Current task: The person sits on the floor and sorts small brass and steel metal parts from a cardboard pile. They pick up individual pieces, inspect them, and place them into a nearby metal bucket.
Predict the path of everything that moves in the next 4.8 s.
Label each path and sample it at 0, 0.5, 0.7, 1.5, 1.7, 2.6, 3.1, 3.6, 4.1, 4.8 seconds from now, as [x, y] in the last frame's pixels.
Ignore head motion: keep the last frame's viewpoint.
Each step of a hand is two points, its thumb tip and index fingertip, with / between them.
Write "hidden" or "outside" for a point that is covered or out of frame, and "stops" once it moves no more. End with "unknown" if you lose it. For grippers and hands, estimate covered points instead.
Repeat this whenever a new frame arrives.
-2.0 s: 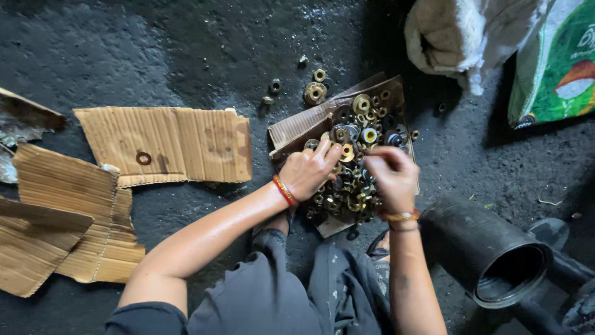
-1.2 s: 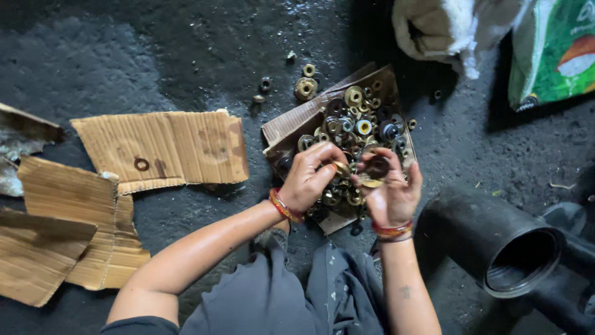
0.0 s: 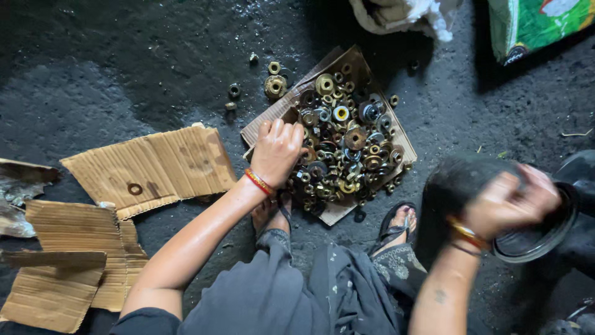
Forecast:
grey steel washer: hidden hidden hidden [350, 141] [350, 142] [392, 135] [359, 166] [351, 171] [334, 174] [362, 168]
brass flanged nut: hidden [394, 140] [408, 167] hidden hidden hidden hidden hidden hidden [363, 188]
steel flanged nut: hidden hidden hidden hidden hidden [399, 160] hidden hidden hidden [316, 152]
left hand: [305, 148]/[297, 132] [294, 149]/[301, 138] [297, 139]/[298, 141] [310, 155]/[310, 152] [311, 152]/[307, 155] [304, 143]/[314, 139] [358, 172]/[360, 179] [352, 179]/[350, 176] [342, 181]/[340, 171] [299, 133]/[326, 167]
right hand: [508, 181]/[509, 172] [401, 144]/[395, 137] [437, 148]/[410, 158] [356, 148]/[361, 140] [348, 148]/[353, 138] [398, 132]/[386, 125] [359, 180]/[362, 165] [351, 185]/[356, 164] [345, 186]/[340, 165] [397, 146]/[363, 147]

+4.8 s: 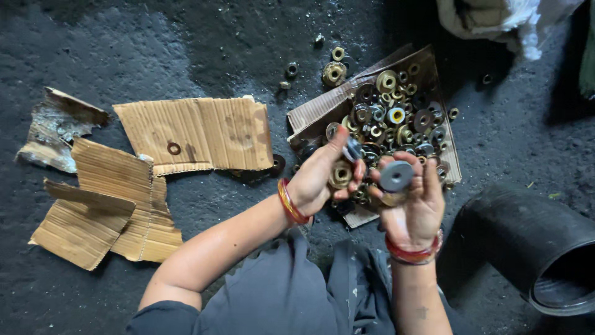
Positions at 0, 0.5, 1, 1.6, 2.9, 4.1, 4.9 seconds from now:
grey steel washer: [396, 176] [356, 152] hidden hidden hidden hidden hidden
left hand: [340, 126]/[359, 167] [371, 208]/[398, 167] [332, 127]/[338, 116] [387, 121]/[398, 106] [371, 138]/[381, 120] [376, 93]/[391, 73] [189, 167]/[176, 156]
right hand: [439, 162]/[402, 155] [387, 151]/[376, 146] outside [421, 147]/[425, 141] outside [433, 111]/[434, 123] [319, 59]/[333, 45]

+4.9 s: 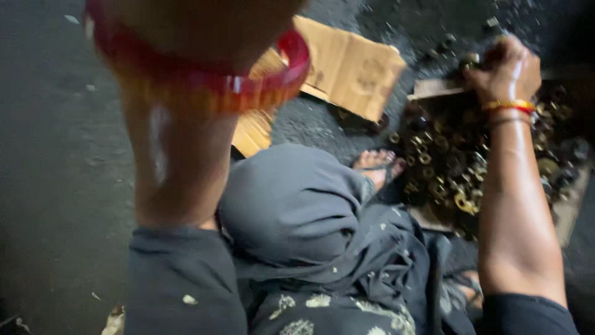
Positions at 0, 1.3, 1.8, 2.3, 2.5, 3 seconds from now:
left hand: [329, 50]/[326, 37] outside [428, 169]/[458, 156] [410, 177]/[422, 172] [431, 148]/[450, 140] [444, 125]/[454, 120]
right hand: [464, 63]/[488, 54] outside [499, 304]/[504, 315] [457, 187]/[475, 168] [442, 185]/[452, 178] [440, 159]/[443, 155]

